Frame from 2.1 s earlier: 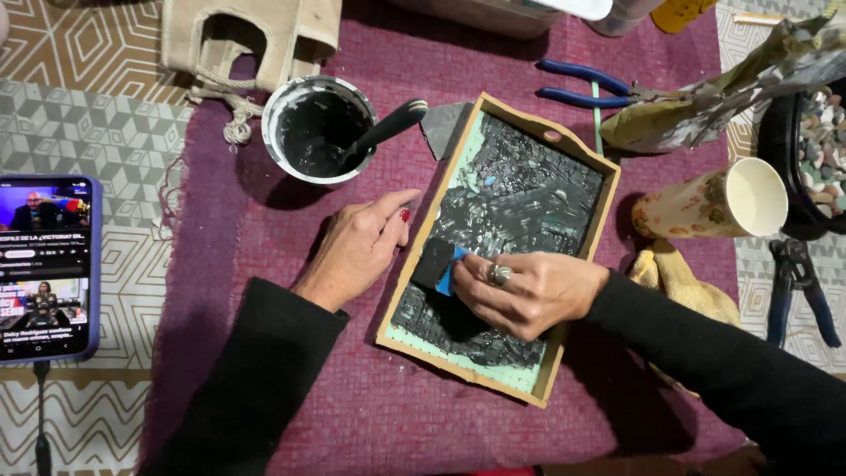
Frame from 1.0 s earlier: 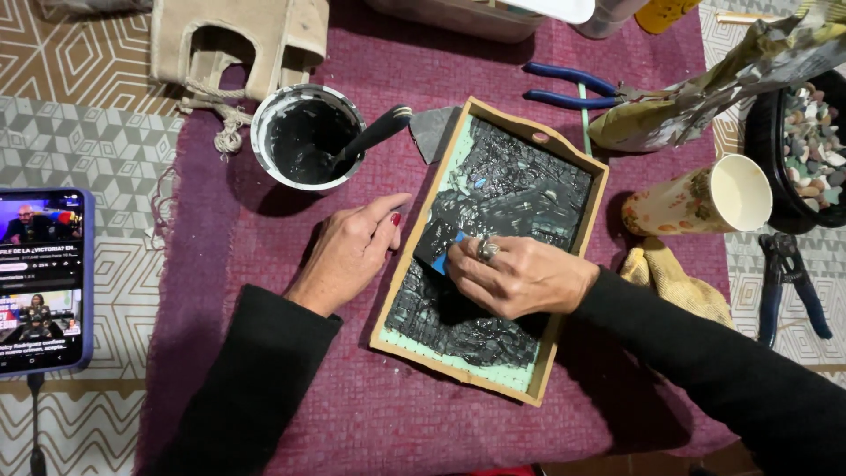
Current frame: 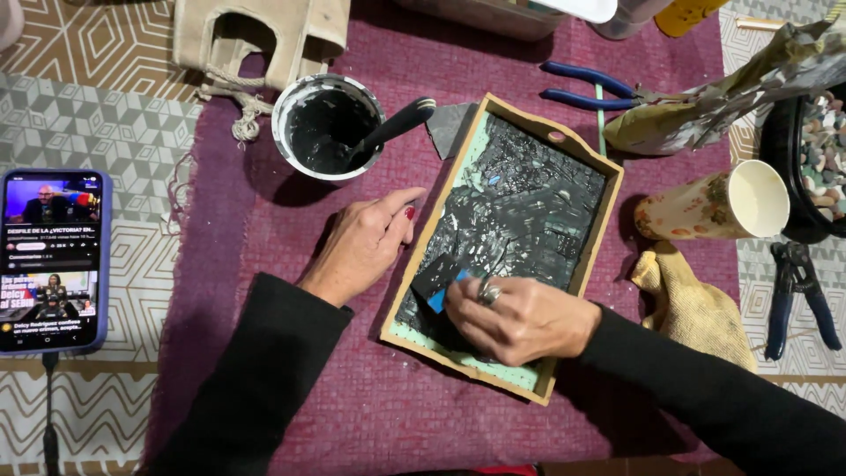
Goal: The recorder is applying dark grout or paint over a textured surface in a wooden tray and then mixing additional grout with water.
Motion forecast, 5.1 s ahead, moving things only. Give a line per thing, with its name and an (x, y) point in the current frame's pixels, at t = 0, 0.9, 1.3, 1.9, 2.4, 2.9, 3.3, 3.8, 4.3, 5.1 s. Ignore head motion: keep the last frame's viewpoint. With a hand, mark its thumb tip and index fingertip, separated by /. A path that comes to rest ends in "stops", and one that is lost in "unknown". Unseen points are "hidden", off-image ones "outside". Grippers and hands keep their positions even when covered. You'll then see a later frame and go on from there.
blue and white plastic spreader card: (440, 282) (430, 307) (453, 316) (495, 305) (481, 293) (462, 299) (452, 285) (448, 293) (473, 298) (476, 281)
dark-handled spoon: (386, 131) (386, 131) (386, 131) (386, 131) (386, 131) (386, 131) (403, 135) (574, 212) (573, 272) (558, 268)
left hand: (403, 219)/(421, 194) (406, 213)/(427, 193) (403, 216)/(420, 192) (479, 329)/(478, 324) (460, 302)/(467, 313) (433, 311)/(431, 319) (427, 306)/(424, 310) (421, 291)/(422, 304) (456, 278)/(447, 299) (465, 266)/(451, 284)
right hand: (467, 307)/(456, 302) (459, 334)/(455, 331) (500, 352)/(477, 338) (510, 322)/(510, 316) (487, 345)/(481, 336) (399, 162)/(414, 71) (432, 155)/(407, 117) (666, 239)/(640, 218) (642, 286)/(628, 278) (622, 278)/(609, 275)

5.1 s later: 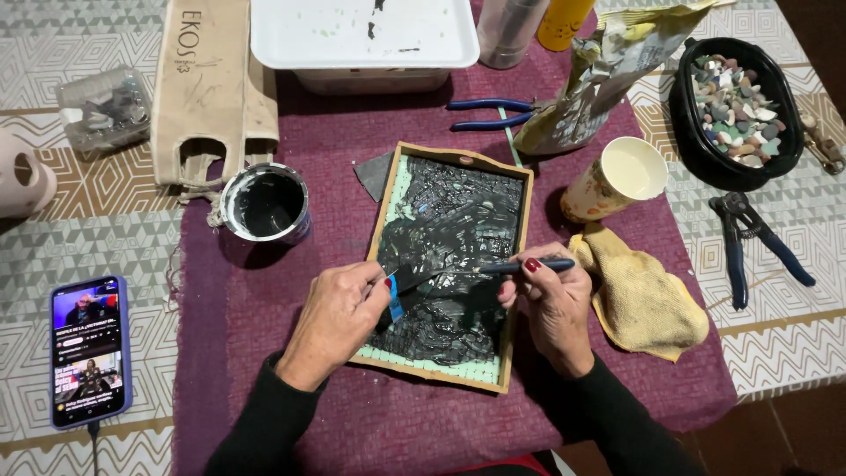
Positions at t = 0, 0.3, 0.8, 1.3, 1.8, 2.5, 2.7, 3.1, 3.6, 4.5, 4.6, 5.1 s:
blue and white plastic spreader card: (399, 294) (397, 293) (394, 298) (393, 302) (391, 303) (388, 308) (388, 306) (378, 305) (391, 306) (384, 333) (384, 333) (392, 334)
dark-handled spoon: (482, 268) (488, 274) (485, 276) (484, 277) (482, 280) (477, 275) (478, 285) (479, 284) (495, 263) (498, 366) (493, 362) (483, 344)
left hand: (384, 283)/(379, 302) (382, 284)/(372, 305) (379, 287)/(370, 309) (379, 295)/(367, 317) (378, 295)/(365, 319) (373, 299)/(358, 322) (371, 297)/(360, 319) (361, 293)/(348, 318) (368, 318)/(368, 322) (387, 352)/(389, 351) (390, 354)/(393, 350) (395, 356)/(398, 354)
right hand: (531, 262)/(524, 263) (532, 265)/(527, 268) (530, 263)/(525, 266) (529, 264)/(524, 266) (526, 268)/(522, 270) (518, 263)/(513, 264) (515, 271)/(510, 274) (522, 266)/(519, 270) (548, 254)/(545, 260) (529, 394)/(539, 382) (527, 391)/(534, 378) (516, 378)/(521, 363)

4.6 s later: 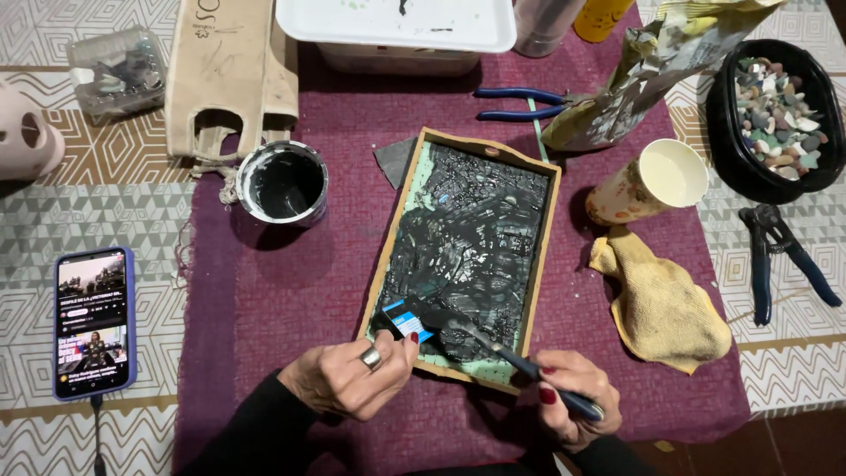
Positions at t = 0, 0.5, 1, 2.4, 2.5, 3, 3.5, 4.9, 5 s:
blue and white plastic spreader card: (402, 321) (409, 322) (411, 324) (402, 331) (406, 332) (386, 277) (435, 279) (420, 307) (424, 293)
dark-handled spoon: (509, 357) (500, 338) (497, 353) (483, 195) (404, 169) (314, 156) stops
left hand: (407, 343)/(410, 339) (411, 345)/(415, 343) (412, 343)/(417, 339) (392, 348)/(403, 350) (399, 344)/(406, 349) (363, 292)/(366, 285) (406, 293)/(413, 291) (348, 250)/(351, 242) (349, 250)/(351, 242)
right hand: (542, 389)/(550, 376) (532, 375)/(539, 361) (518, 388)/(531, 376) (536, 186)/(541, 174) (455, 150)/(447, 133) (363, 144)/(364, 105) (446, 308)/(421, 304) (418, 351)/(428, 312) (455, 300)/(442, 294)

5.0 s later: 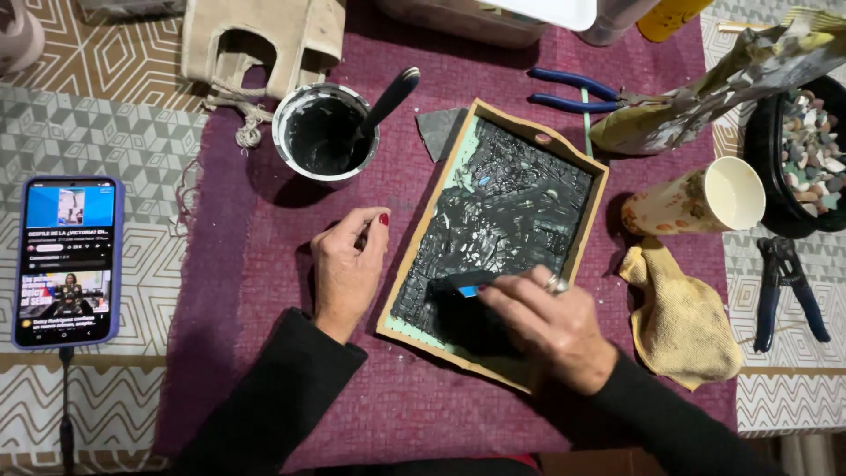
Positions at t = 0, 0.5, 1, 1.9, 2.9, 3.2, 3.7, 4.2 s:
blue and white plastic spreader card: (463, 283) (460, 302) (447, 285) (442, 267) (443, 273) (443, 260) (450, 251) (442, 270)
right hand: (495, 296)/(484, 288) (478, 311)/(475, 310) (464, 301)/(460, 301) (459, 285)/(450, 281) (450, 265)/(453, 265) (448, 252)/(453, 252) (456, 243)/(456, 241) (445, 260)/(445, 260)

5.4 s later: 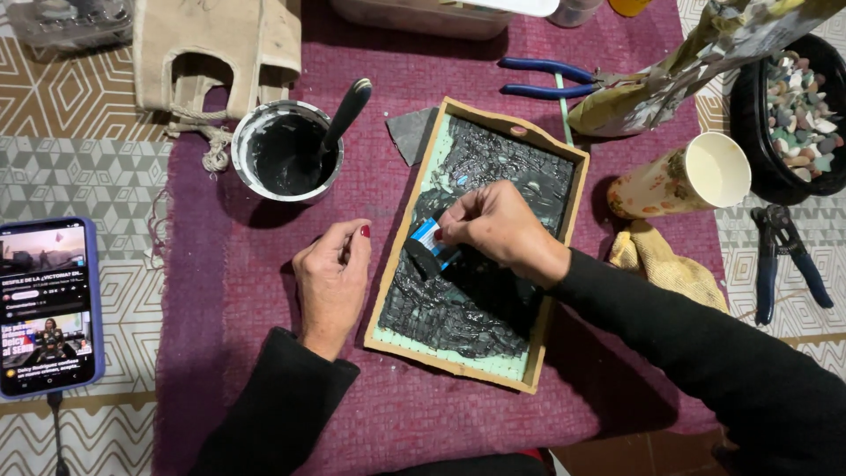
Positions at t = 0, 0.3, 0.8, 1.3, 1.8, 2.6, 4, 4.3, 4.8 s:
blue and white plastic spreader card: (430, 247) (435, 252) (430, 248) (426, 259) (429, 251) (424, 266) (453, 257) (446, 280) (422, 237)
right hand: (437, 234)/(437, 235) (442, 244)/(446, 245) (441, 238)/(440, 237) (431, 248)/(429, 247) (432, 238)/(433, 239) (421, 254)/(430, 261) (464, 255)/(464, 253) (455, 271)/(458, 270) (432, 234)/(439, 229)

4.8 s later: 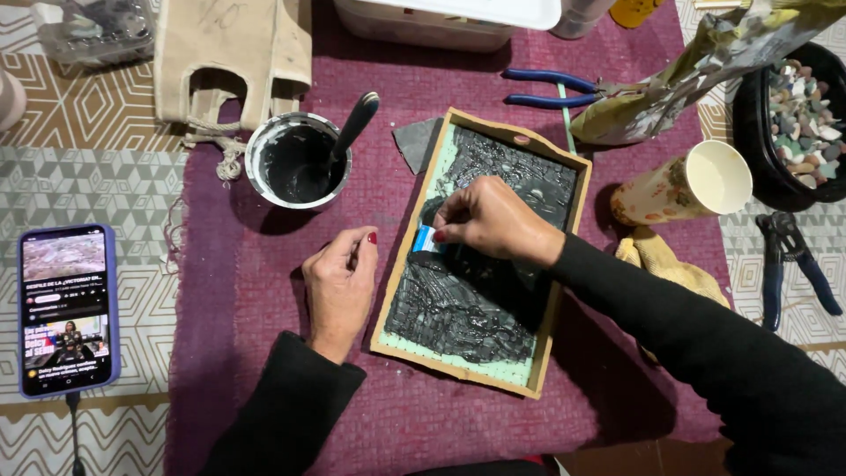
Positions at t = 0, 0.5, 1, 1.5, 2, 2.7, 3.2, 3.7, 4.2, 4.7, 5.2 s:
blue and white plastic spreader card: (427, 243) (434, 239) (432, 257) (436, 260) (438, 252) (431, 260) (433, 265) (433, 275) (431, 278) (431, 274) (428, 294)
right hand: (437, 240)/(444, 236) (436, 232)/(441, 231) (432, 249)/(436, 250) (440, 248)/(441, 248) (446, 244)/(446, 240) (441, 250)/(441, 248) (444, 256)/(445, 254) (445, 265)/(446, 261) (444, 270)/(442, 265) (436, 263)/(439, 264) (437, 284)/(436, 284)

